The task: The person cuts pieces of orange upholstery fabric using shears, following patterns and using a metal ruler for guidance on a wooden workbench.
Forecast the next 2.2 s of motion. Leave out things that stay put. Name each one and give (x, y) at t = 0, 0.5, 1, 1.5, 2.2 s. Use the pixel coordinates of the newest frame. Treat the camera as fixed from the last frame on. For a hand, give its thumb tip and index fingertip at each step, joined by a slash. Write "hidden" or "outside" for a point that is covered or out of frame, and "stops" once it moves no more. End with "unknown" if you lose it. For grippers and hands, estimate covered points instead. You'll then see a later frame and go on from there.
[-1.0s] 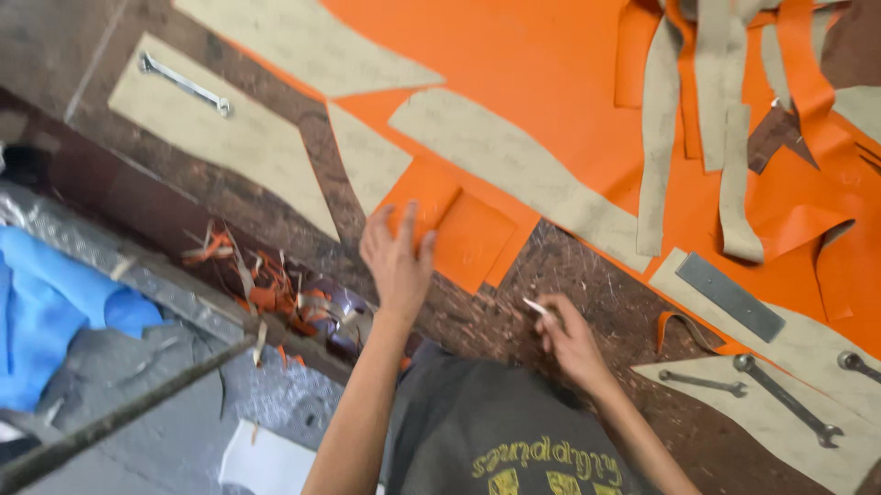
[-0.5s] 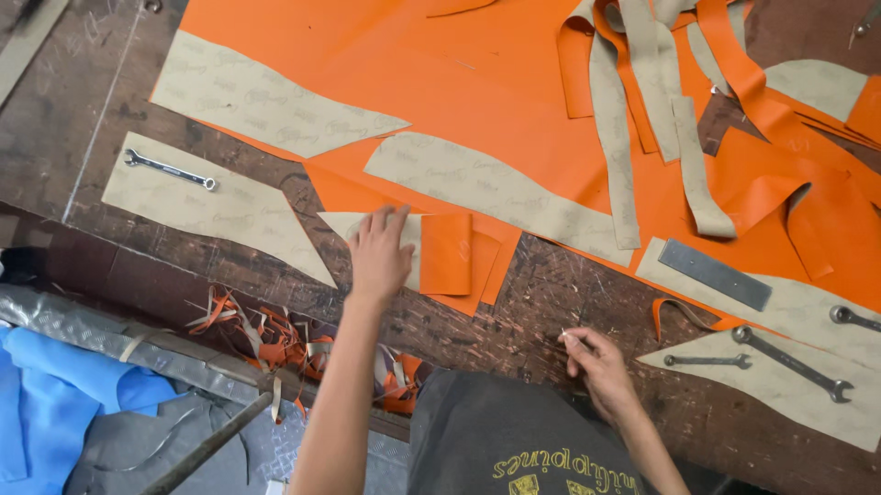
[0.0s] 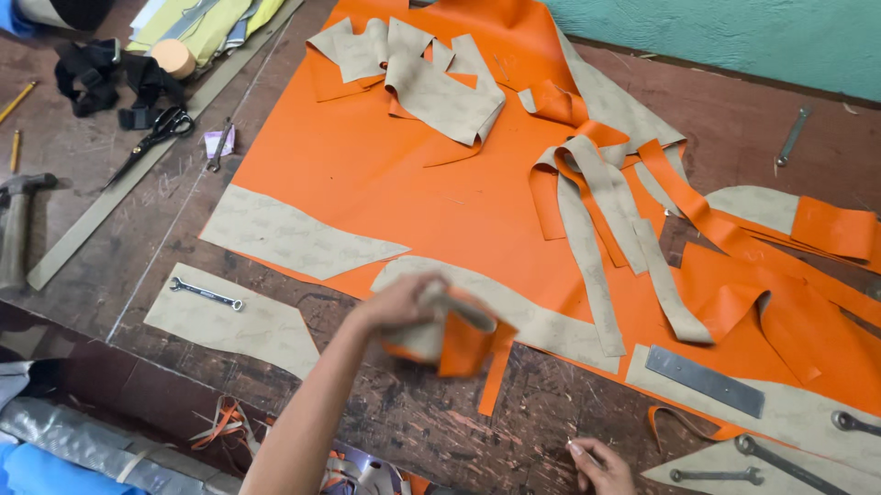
orange fabric piece with beige backing: (440, 334) (460, 125) stops
small shiny wrench: (207, 294) (207, 294) (207, 294) (245, 285) (295, 210)
pointed beige pattern piece: (241, 325) (241, 325) (254, 319) (259, 278) (221, 235)
left hand: (436, 310)/(448, 277) (384, 254)/(361, 222) (381, 341)/(340, 325) (273, 320)/(275, 304) (302, 273)/(310, 250)
right hand: (573, 446)/(567, 445) (575, 423)/(568, 415) (525, 375)/(517, 369) (447, 367)/(442, 360) (389, 375)/(388, 382)

